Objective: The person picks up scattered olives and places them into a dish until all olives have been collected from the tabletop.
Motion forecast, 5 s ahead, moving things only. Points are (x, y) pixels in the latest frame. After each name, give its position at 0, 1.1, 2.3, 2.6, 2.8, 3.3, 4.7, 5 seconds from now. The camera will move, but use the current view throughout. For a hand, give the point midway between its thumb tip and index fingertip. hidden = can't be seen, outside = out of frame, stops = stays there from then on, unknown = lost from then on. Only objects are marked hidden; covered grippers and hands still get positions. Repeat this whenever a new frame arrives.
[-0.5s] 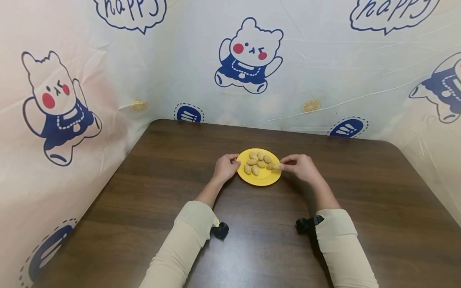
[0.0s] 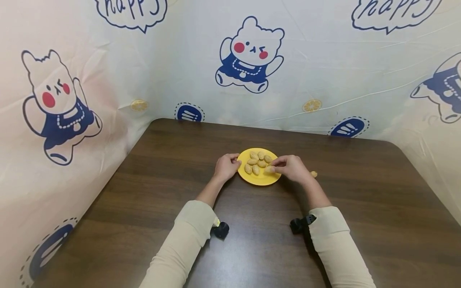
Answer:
right hand: (265, 168) (261, 171) (284, 167) (294, 167) (300, 167) (307, 170) stops

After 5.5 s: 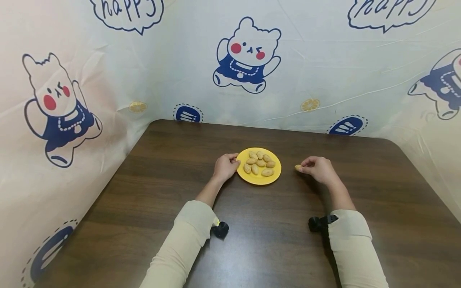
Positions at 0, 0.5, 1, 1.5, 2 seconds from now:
yellowish-tan olive: (299, 168) (288, 165) (275, 165) (263, 165) (262, 167)
right hand: (295, 168) (283, 166) (271, 164) (257, 165) (256, 167)

